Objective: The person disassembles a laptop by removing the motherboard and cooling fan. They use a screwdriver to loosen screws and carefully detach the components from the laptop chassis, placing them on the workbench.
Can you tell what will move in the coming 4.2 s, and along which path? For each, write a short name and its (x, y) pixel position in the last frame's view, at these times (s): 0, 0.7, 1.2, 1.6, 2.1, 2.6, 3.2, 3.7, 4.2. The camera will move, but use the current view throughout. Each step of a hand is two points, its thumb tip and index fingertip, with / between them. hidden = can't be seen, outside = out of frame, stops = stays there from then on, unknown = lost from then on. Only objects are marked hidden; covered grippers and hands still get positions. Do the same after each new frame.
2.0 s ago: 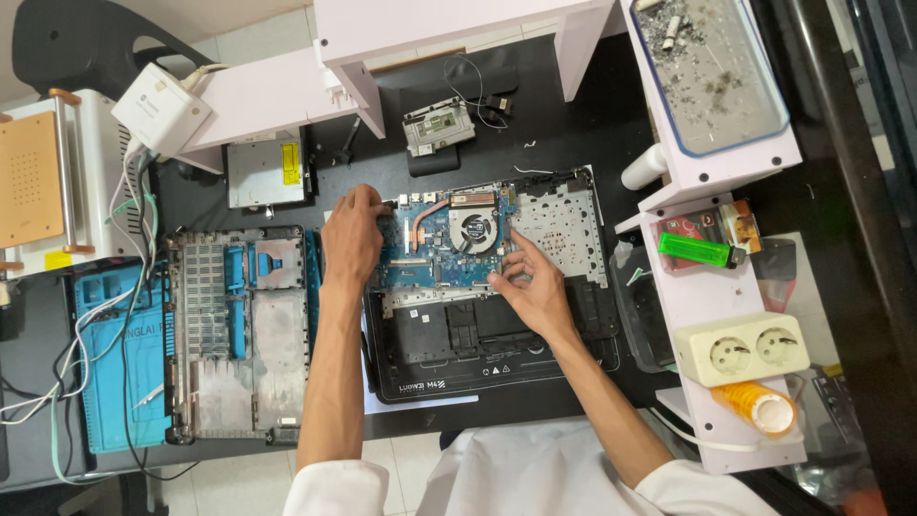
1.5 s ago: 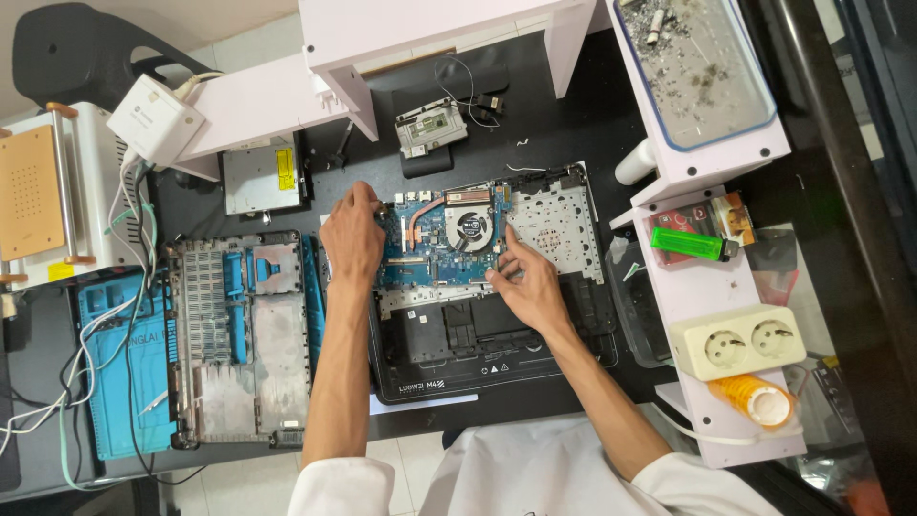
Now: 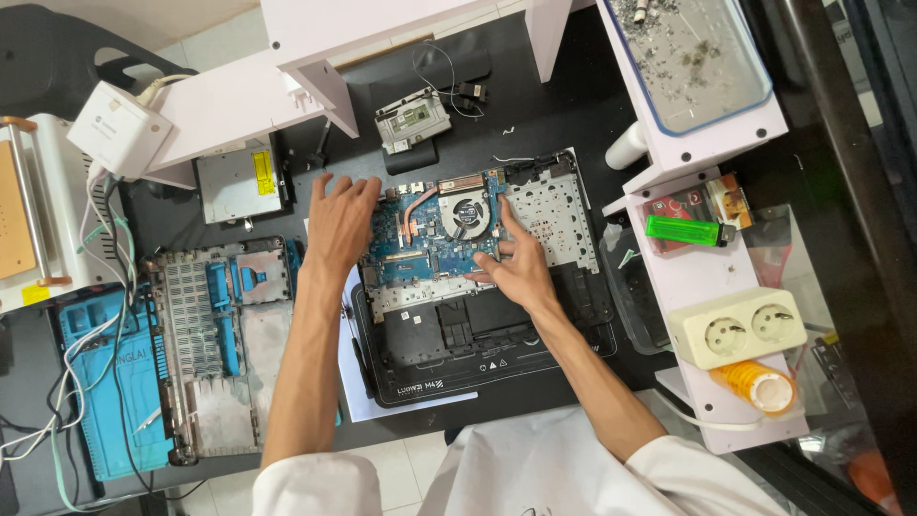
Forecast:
left hand: (361, 218)/(369, 195) (366, 198)/(367, 199) (370, 209)/(370, 207) (370, 203)/(369, 201) (370, 204)/(371, 202) (365, 206)/(369, 201) (369, 221)/(370, 210) stops

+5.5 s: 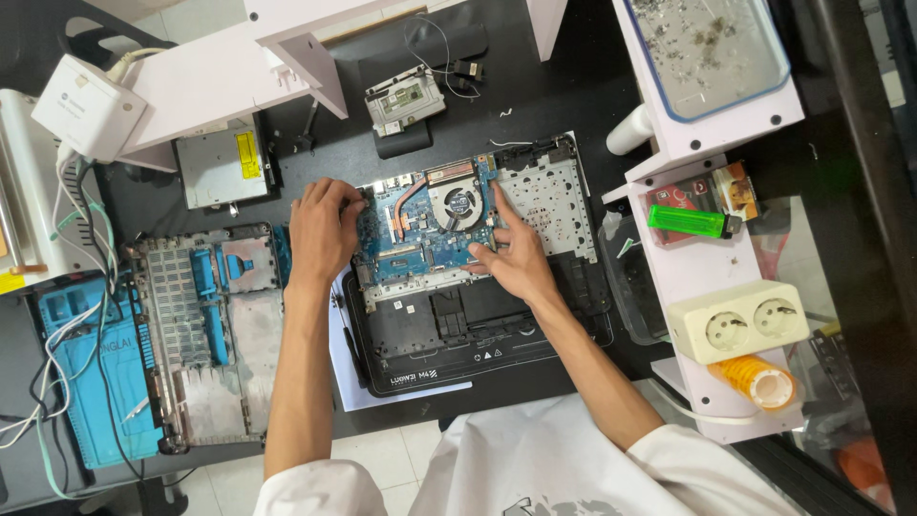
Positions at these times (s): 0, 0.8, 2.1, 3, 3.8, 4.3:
blue laptop motherboard with cooling fan: (427, 219) (427, 220) (476, 263) (470, 249) (468, 239) (465, 236)
black-handled screwdriver: (348, 333) (348, 333) (348, 333) (347, 327) (351, 304) (355, 299)
left hand: (358, 205)/(357, 200) (325, 225)/(319, 216) (414, 299)/(394, 280) (355, 343)/(346, 345) (338, 321)/(338, 318) (346, 317)/(345, 312)
right hand: (474, 249)/(498, 179) (476, 248)/(495, 181) (538, 271)/(552, 238) (489, 304)/(482, 267) (488, 292)/(481, 271) (484, 286)/(483, 276)

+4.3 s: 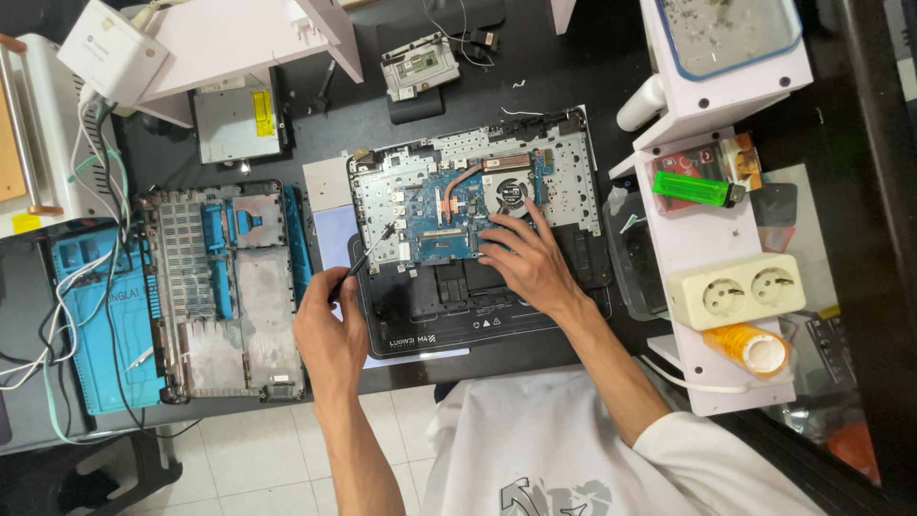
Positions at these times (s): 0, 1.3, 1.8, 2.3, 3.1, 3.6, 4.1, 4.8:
black-handled screwdriver: (357, 264) (392, 221) (380, 228) (385, 223) (416, 212) (430, 210) (425, 208) (422, 210)
left hand: (347, 280)/(346, 276) (383, 234)/(379, 229) (366, 232)/(367, 222) (363, 234)/(371, 223) (402, 215)/(406, 207) (406, 221)/(421, 205) (405, 220)/(416, 206) (412, 212)/(406, 201)
right hand: (484, 262)/(484, 252) (514, 217)/(526, 181) (463, 248)/(461, 227) (463, 249)/(462, 226) (509, 231)/(519, 196) stops

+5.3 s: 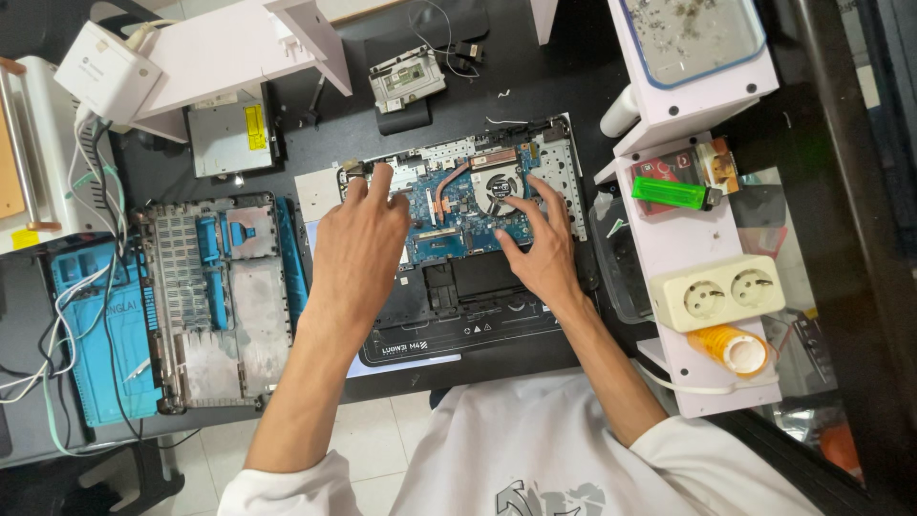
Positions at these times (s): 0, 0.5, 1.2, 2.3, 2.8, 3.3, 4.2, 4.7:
black-handled screwdriver: (408, 218) (411, 221) (403, 219) (425, 233) (418, 209) (437, 211) (392, 218) (399, 208)
left hand: (397, 227)/(391, 210) (399, 228)/(396, 204) (402, 233)/(388, 218) (414, 235)/(406, 227) (409, 216)/(404, 205) (421, 216)/(407, 219) (377, 226)/(375, 221) (380, 214)/(381, 212)
right hand: (499, 235)/(509, 202) (499, 236)/(509, 202) (499, 235)/(508, 201) (488, 240)/(484, 231) (489, 240)/(494, 204) (512, 235)/(518, 201) (517, 226)/(537, 186) (516, 232)/(534, 186)

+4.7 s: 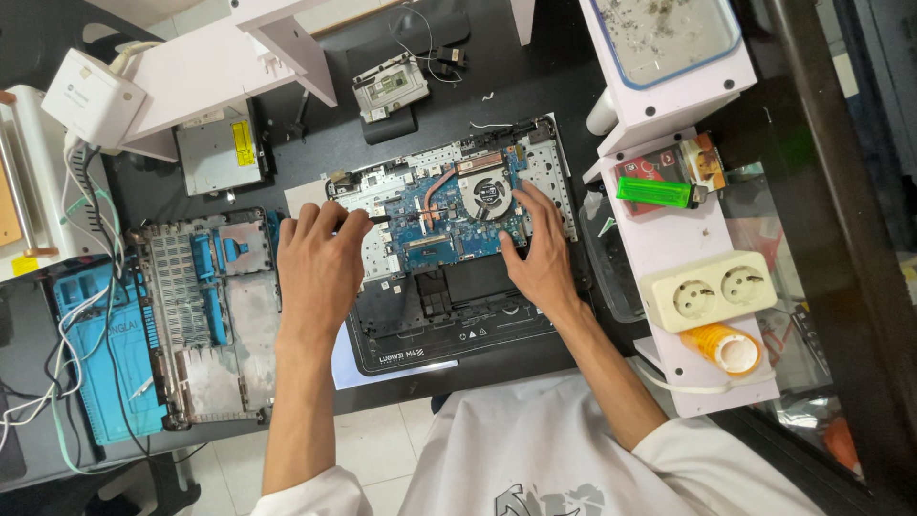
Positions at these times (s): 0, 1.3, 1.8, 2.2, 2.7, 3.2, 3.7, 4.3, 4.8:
blue laptop motherboard with cooling fan: (453, 208) (452, 209) (442, 208) (443, 211) (443, 212) (436, 220) (426, 226) stops
black-handled screwdriver: (381, 219) (428, 189) (421, 193) (423, 196) (413, 199) (268, 243) (283, 266) (200, 332) (249, 290)
left hand: (362, 226)/(362, 224) (411, 198)/(407, 184) (399, 202)/(402, 183) (404, 201)/(400, 187) (386, 203)/(386, 190) (250, 242)/(237, 254) (260, 266)/(252, 275) (171, 341)/(172, 351) (228, 296)/(224, 301)
right hand: (504, 236)/(518, 190) (500, 236)/(509, 198) (453, 217)/(453, 204) (453, 215)/(451, 209) (454, 215)/(451, 209) (453, 210)/(451, 207) (446, 208)/(441, 204) (316, 215)/(313, 214) (410, 210)/(405, 195)

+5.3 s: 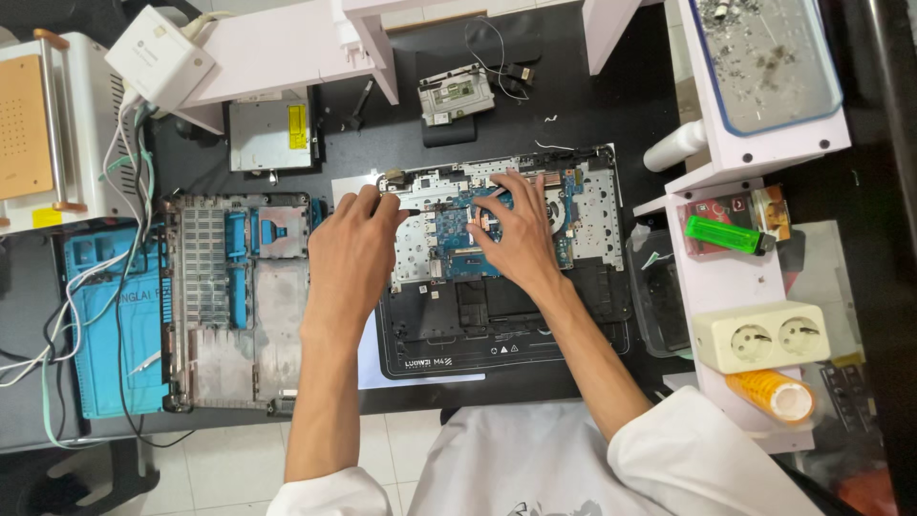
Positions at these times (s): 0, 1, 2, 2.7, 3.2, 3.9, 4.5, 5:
black-handled screwdriver: (410, 212) (428, 198) (446, 195) (457, 192) (455, 189) (455, 195) (441, 194) (426, 199)
left hand: (403, 214)/(387, 217) (420, 196)/(411, 190) (424, 199)/(429, 185) (432, 182)/(434, 178) (424, 184)/(435, 162) (427, 192)/(435, 175) (428, 192)/(419, 182) (417, 196)/(403, 190)

